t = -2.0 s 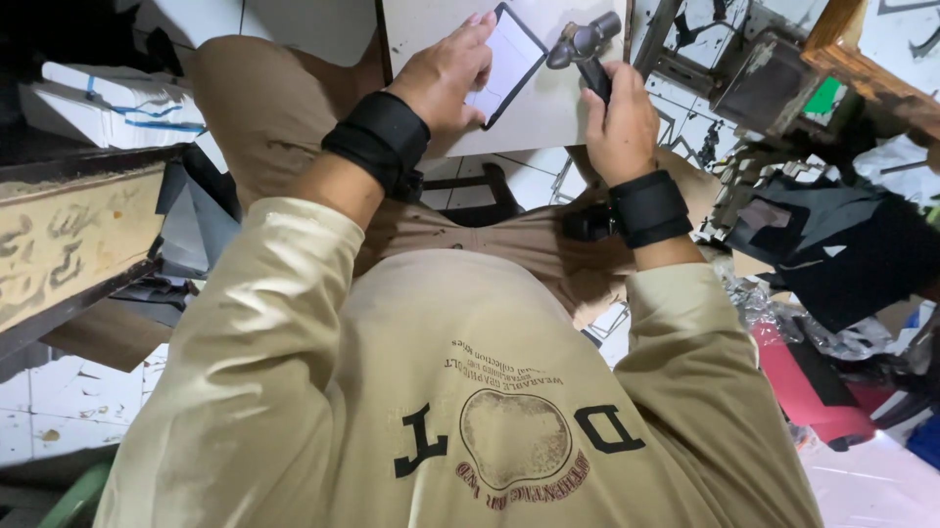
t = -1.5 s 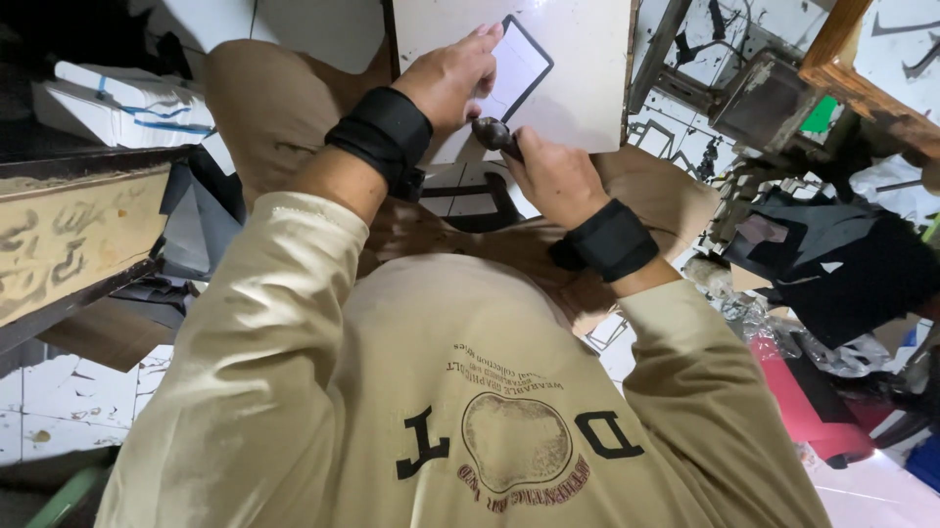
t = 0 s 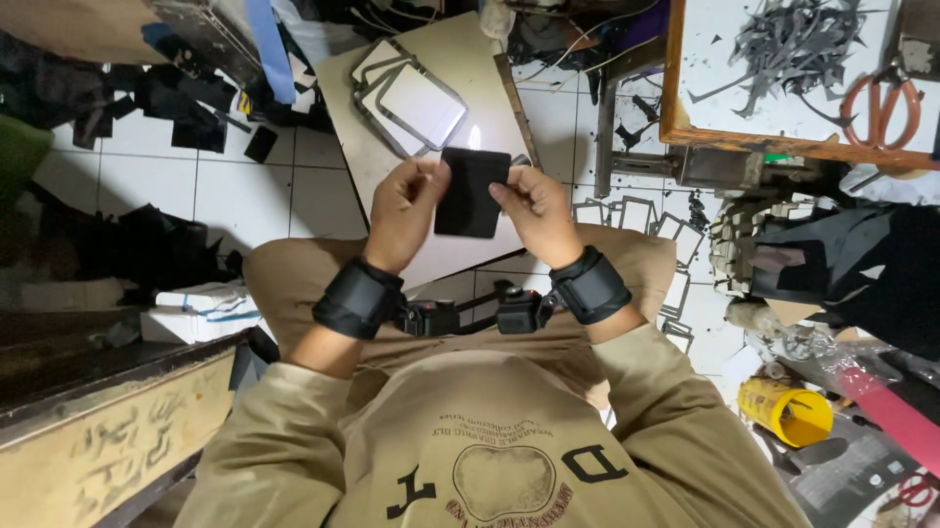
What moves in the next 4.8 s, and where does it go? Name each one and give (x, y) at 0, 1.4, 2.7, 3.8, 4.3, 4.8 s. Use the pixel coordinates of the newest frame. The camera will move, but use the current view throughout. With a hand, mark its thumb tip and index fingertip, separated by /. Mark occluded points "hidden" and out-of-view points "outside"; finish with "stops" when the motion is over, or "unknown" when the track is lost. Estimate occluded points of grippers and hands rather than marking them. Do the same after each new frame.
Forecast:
black leather card holder: (472, 192) (477, 205) (464, 213) (442, 207) stops
ball-peen hammer: (521, 163) (521, 163) (521, 163) (471, 173) (477, 190) (467, 209)
left hand: (448, 174)/(451, 182) (453, 200)/(439, 182) (443, 200)/(432, 189) (445, 214)/(449, 206) (448, 225)/(448, 206) (435, 211)/(446, 198)
right hand: (496, 191)/(507, 195) (505, 179)/(510, 171) (505, 184)/(498, 189) (484, 196)/(492, 189) (486, 207)/(496, 198) (480, 227)/(487, 216)

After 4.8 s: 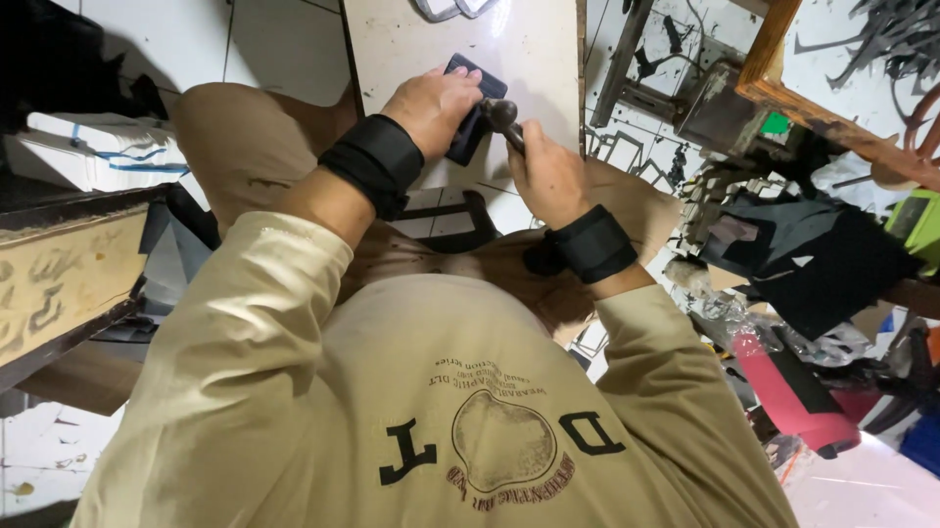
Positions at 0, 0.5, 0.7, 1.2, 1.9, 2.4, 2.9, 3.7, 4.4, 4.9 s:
black leather card holder: (473, 109) (482, 112) (472, 112) (474, 119) (474, 123) (474, 114) (475, 103) (486, 105) (492, 93) (492, 91)
ball-peen hammer: (507, 125) (493, 162) (493, 167) (528, 113) (509, 144) (494, 161) (563, 105) (543, 104) (518, 130) (508, 136)
left hand: (456, 113)/(472, 100) (479, 88)/(487, 83) (463, 119)/(477, 61) (464, 134)/(470, 106) (459, 129)/(471, 102) (458, 124)/(474, 76) (470, 93)/(448, 78) (468, 124)/(488, 79) (474, 105)/(492, 65) (479, 87)/(483, 86)
right hand: (510, 149)/(523, 138) (502, 177)/(512, 169) (507, 183)/(518, 177) (535, 133)/(547, 134) (512, 163)/(528, 158) (508, 179)/(521, 173) (558, 134)/(572, 124) (540, 125)/(554, 120) (520, 152)/(532, 145) (512, 155)/(527, 148)

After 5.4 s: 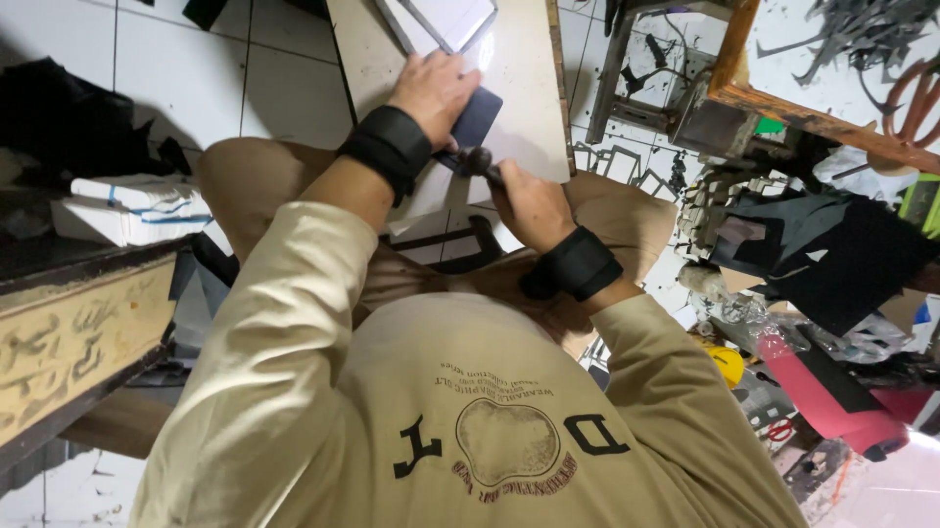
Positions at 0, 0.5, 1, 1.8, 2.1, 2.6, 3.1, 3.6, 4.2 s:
black leather card holder: (472, 119) (455, 143) (458, 147) (461, 144) (460, 143) (461, 140) (451, 154) (492, 132) (517, 136)
ball-peen hammer: (482, 166) (521, 156) (516, 133) (511, 156) (496, 174) (484, 184) (524, 128) (564, 128) hidden
left hand: (454, 143)/(473, 80) (458, 162)/(458, 88) (457, 161)/(441, 111) (457, 156)/(442, 107) (455, 153)/(440, 107) (457, 155)/(442, 107) (448, 161)/(445, 118) (468, 140)/(466, 93) (490, 155)/(486, 86)
right hand: (493, 191)/(503, 183) (517, 173)/(533, 173) (520, 158)/(528, 152) (507, 170)/(520, 165) (503, 188)/(513, 178) (497, 198)/(506, 193) (529, 160)/(530, 144) (529, 146)/(542, 125) (544, 141)/(569, 108)

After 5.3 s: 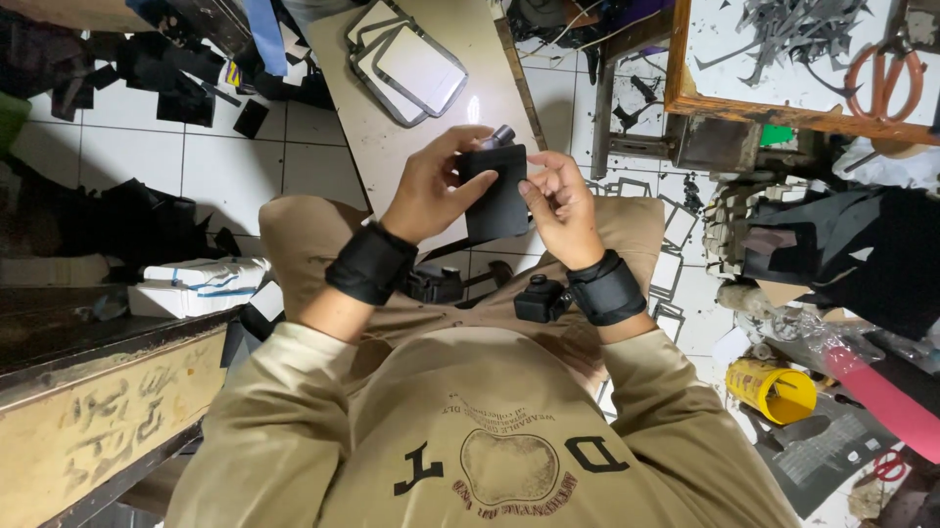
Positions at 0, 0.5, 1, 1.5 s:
black leather card holder: (495, 192) (500, 220) (506, 228) (516, 226)
left hand: (489, 175)/(483, 125) (499, 194)/(510, 173) (508, 197)/(514, 178) (513, 196)/(521, 177)
right hand: (523, 185)/(533, 160) (523, 203)/(527, 179) (523, 210)/(532, 189) (529, 218)/(538, 191)

